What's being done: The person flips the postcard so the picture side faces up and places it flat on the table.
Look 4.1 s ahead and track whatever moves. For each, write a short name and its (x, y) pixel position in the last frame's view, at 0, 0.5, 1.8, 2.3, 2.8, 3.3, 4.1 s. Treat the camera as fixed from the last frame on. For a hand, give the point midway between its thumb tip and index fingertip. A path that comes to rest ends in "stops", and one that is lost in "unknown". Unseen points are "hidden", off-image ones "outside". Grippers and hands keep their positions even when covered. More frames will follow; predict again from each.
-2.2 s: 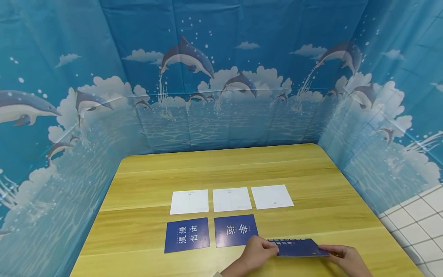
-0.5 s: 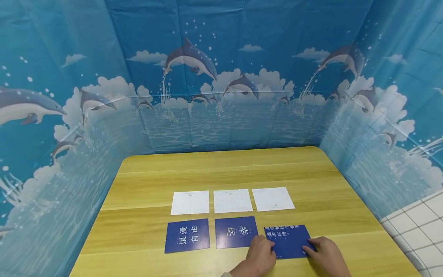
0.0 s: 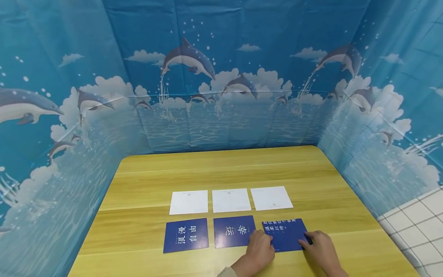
left hand: (278, 243) (276, 242) (275, 242) (275, 241) (276, 241) (275, 237) (236, 224)
right hand: (309, 239) (308, 235) (307, 232) (307, 233) (307, 233) (307, 230) (257, 219)

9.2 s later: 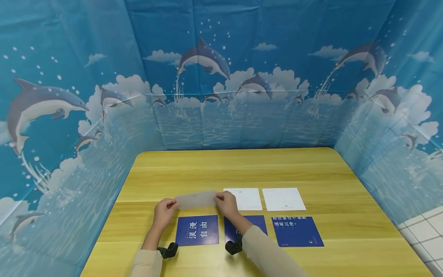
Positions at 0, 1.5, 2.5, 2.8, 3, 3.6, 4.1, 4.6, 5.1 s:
white postcard with red text: (197, 200) (196, 214) (197, 206) (198, 204) (197, 201) stops
left hand: (184, 203) (185, 214) (188, 209) (190, 207) stops
right hand: (221, 198) (221, 212) (218, 206) (218, 204) (218, 202) (219, 201) stops

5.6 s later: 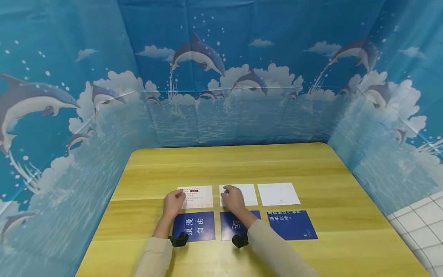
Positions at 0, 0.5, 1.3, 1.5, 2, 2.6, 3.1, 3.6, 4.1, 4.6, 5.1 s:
left hand: (191, 192) (220, 190) (224, 196) (224, 197) (227, 199) (226, 199) (230, 197) (229, 196) (229, 195) (229, 194) (228, 198)
right hand: (229, 190) (251, 187) (263, 193) (264, 193) (263, 194) (264, 194) (264, 194) (263, 192) (264, 192) (265, 194) (266, 198)

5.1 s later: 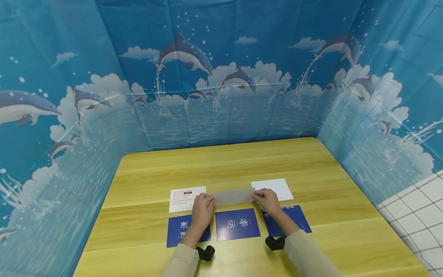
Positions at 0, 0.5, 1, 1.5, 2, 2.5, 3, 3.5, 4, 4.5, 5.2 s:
red postcard with white back: (234, 197) (234, 202) (235, 204) (235, 207) (236, 208) (237, 210) (235, 208) (232, 202) (231, 198) stops
left hand: (222, 198) (222, 204) (224, 207) (223, 210) (227, 211) (228, 213) (226, 211) (225, 205) (223, 200) stops
right hand: (259, 196) (260, 201) (260, 204) (262, 205) (262, 206) (262, 206) (258, 203) (254, 200) (252, 197) stops

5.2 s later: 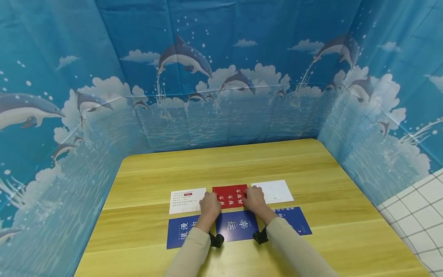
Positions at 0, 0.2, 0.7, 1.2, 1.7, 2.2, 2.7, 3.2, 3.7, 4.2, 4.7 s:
left hand: (225, 200) (225, 201) (224, 202) (230, 197) (247, 188) (257, 192) (261, 197) (263, 197) (261, 193) stops
right hand: (250, 198) (250, 199) (250, 196) (251, 194) (270, 189) (293, 186) (297, 190) stops

